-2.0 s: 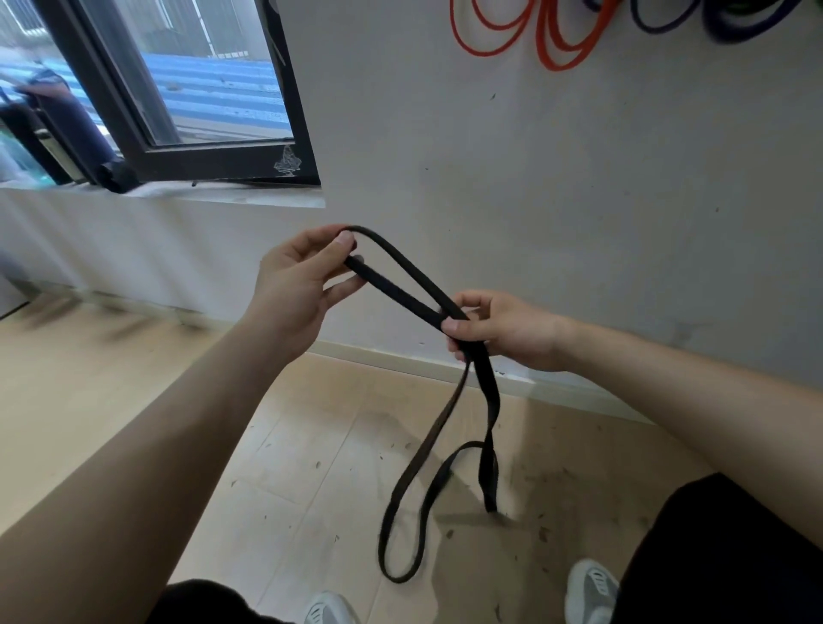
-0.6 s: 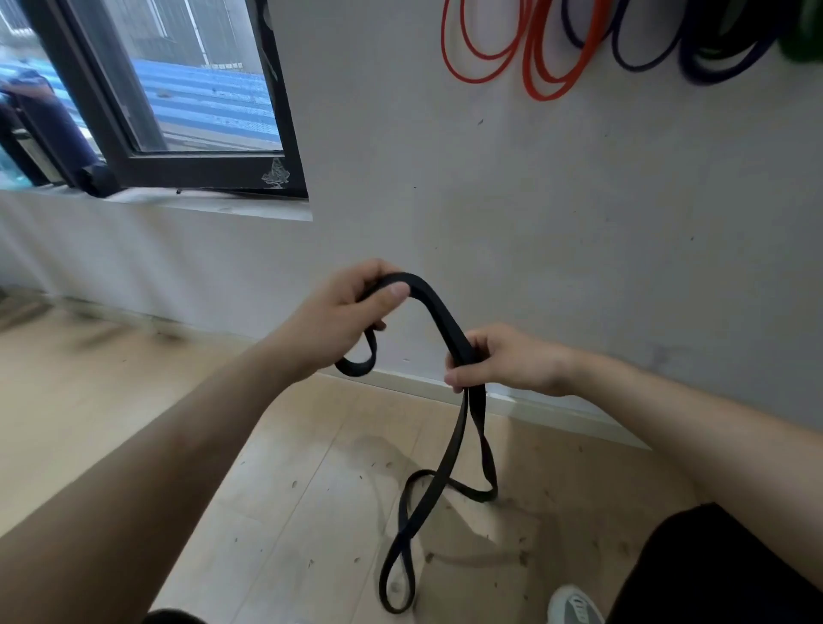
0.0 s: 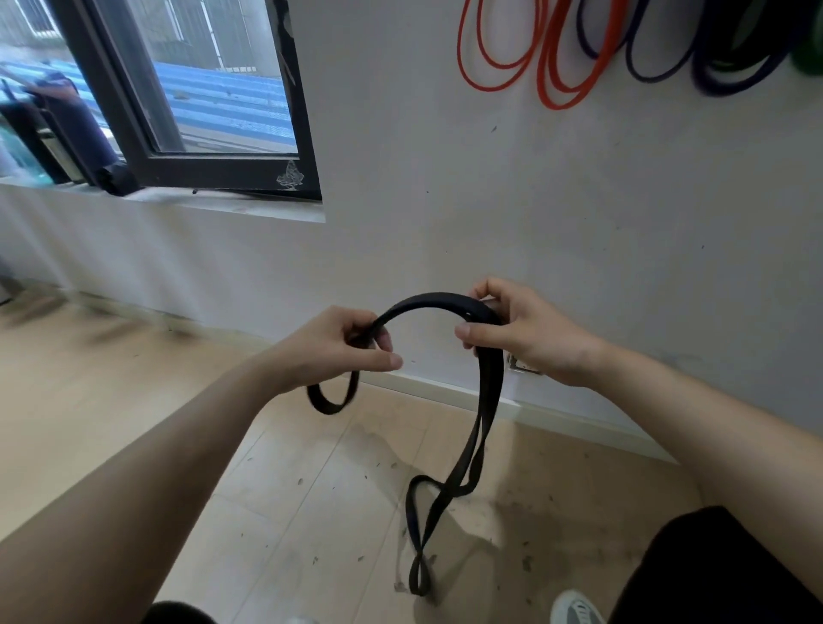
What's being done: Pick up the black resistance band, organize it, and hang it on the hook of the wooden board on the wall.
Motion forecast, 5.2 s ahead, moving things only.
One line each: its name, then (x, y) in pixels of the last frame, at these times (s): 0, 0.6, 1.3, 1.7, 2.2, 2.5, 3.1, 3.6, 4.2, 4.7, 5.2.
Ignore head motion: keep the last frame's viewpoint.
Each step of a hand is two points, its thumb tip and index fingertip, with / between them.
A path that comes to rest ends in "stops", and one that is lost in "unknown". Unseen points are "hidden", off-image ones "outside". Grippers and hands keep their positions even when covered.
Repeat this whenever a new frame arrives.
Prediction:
black resistance band: (490, 386) (476, 372) (504, 323) (488, 337) (484, 338) (462, 339) (455, 332) (422, 305) (457, 322) (412, 278) (415, 311)
left hand: (403, 361)/(388, 355) (459, 284)/(457, 292) (381, 256)/(369, 272) (363, 247)/(357, 269) (381, 293)/(384, 295) (415, 325)/(424, 314) (412, 309)/(418, 311) (381, 263)/(393, 255) (431, 368)/(430, 352) (420, 284)/(417, 289) (341, 294)/(350, 298)
right hand: (458, 333)/(468, 318) (463, 330)/(472, 311) (476, 337)/(492, 323) (467, 357)/(473, 337) (466, 342)/(474, 336) (462, 351)/(461, 358) (469, 344)/(459, 350) (459, 357)/(460, 379) (473, 308)/(482, 342) (466, 338)/(475, 394) (483, 320)/(486, 358)

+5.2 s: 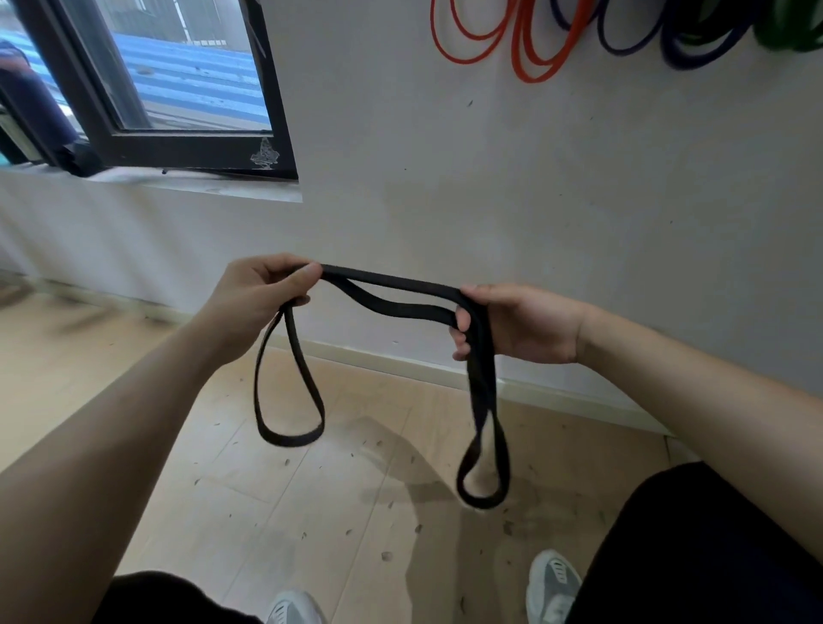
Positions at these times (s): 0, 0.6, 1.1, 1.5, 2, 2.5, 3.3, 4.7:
black resistance band: (392, 286) (431, 268) (419, 286) (387, 262) (365, 268) (410, 311) (374, 247) (349, 232)
left hand: (318, 270)/(327, 274) (384, 377)/(371, 373) (431, 299)/(436, 316) (387, 246)/(392, 269) (355, 252)/(340, 276) (409, 331)/(406, 344) (385, 243)/(382, 267) (379, 219)/(386, 232)
right hand: (459, 293)/(461, 329) (466, 239)/(475, 274) (432, 278)/(436, 319) (457, 311)/(454, 359) (465, 295)/(444, 323) (472, 262)/(488, 294) (466, 303)/(462, 346) (446, 352)/(441, 343)

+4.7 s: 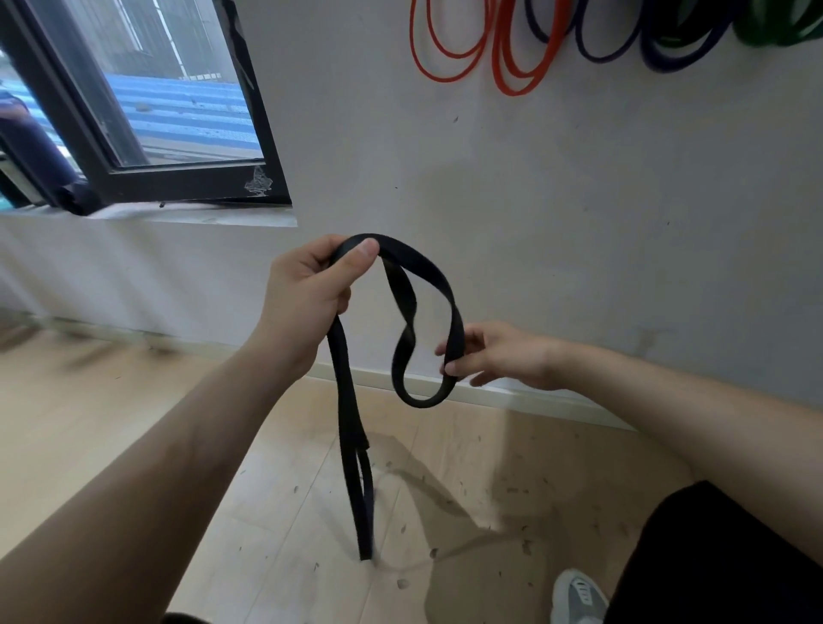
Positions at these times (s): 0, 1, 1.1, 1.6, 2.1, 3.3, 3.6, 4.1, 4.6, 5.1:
black resistance band: (339, 257) (293, 263) (294, 263) (287, 275) (289, 275) (430, 293) (448, 277) (423, 238) (439, 270) (446, 281)
left hand: (367, 243)/(375, 255) (311, 252)/(314, 272) (313, 251)/(315, 273) (309, 260)/(308, 287) (311, 262)/(317, 283) (425, 368)/(420, 358) (415, 364)/(414, 358) (405, 253)/(407, 242) (437, 295)/(438, 276) (434, 305)/(434, 291)
right hand: (447, 371)/(441, 362) (465, 327)/(465, 311) (472, 339)/(473, 316) (480, 293)/(478, 298) (480, 336)/(474, 322) (486, 209)/(478, 211) (519, 203)/(509, 205) (484, 334)/(482, 325) (449, 285)/(446, 274) (457, 301)/(453, 289)

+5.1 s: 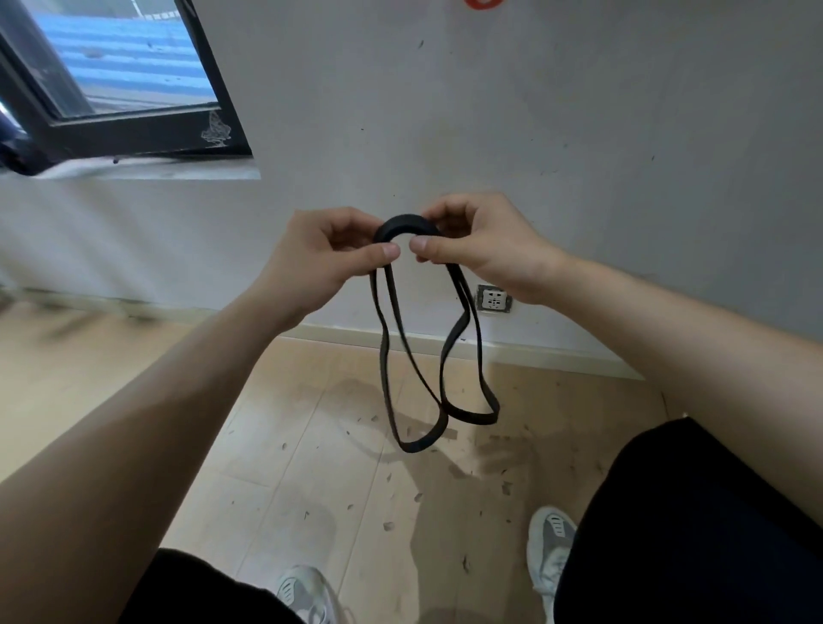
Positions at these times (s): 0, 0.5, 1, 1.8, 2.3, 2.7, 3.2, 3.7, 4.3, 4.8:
black resistance band: (405, 225) (415, 232) (435, 305) (449, 266) (453, 292) (455, 291) (477, 286) (455, 266) (420, 271) (423, 253)
left hand: (393, 253)/(392, 237) (407, 264)/(407, 242) (465, 332)/(457, 310) (446, 322)/(437, 308) (466, 317)/(458, 308) (466, 323)/(463, 320) (508, 313)/(503, 299) (457, 295)/(455, 283) (445, 280)/(452, 273) (431, 308)/(430, 289)
right hand: (417, 247)/(415, 234) (419, 245)/(415, 233) (446, 208)/(441, 198) (479, 211)/(473, 197) (481, 196)/(477, 183) (484, 184)/(479, 170) (512, 151)/(502, 146) (590, 164)/(581, 163) (459, 303)/(441, 260) (442, 232)/(444, 235)

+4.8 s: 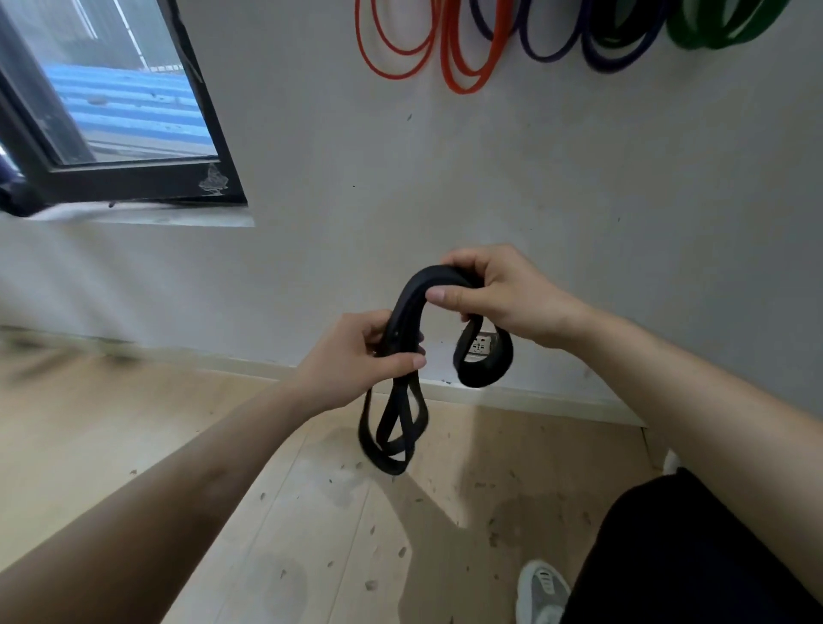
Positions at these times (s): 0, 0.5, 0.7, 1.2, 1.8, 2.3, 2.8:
black resistance band: (409, 309) (427, 296) (415, 284) (394, 113) outside outside outside
left hand: (417, 360)/(416, 342) (416, 327)/(420, 311) (412, 304)/(411, 272) (369, 115)/(383, 109) outside outside outside
right hand: (427, 291)/(429, 294) (481, 297)/(482, 307) (467, 324)/(465, 328) (431, 166)/(424, 162) outside outside outside

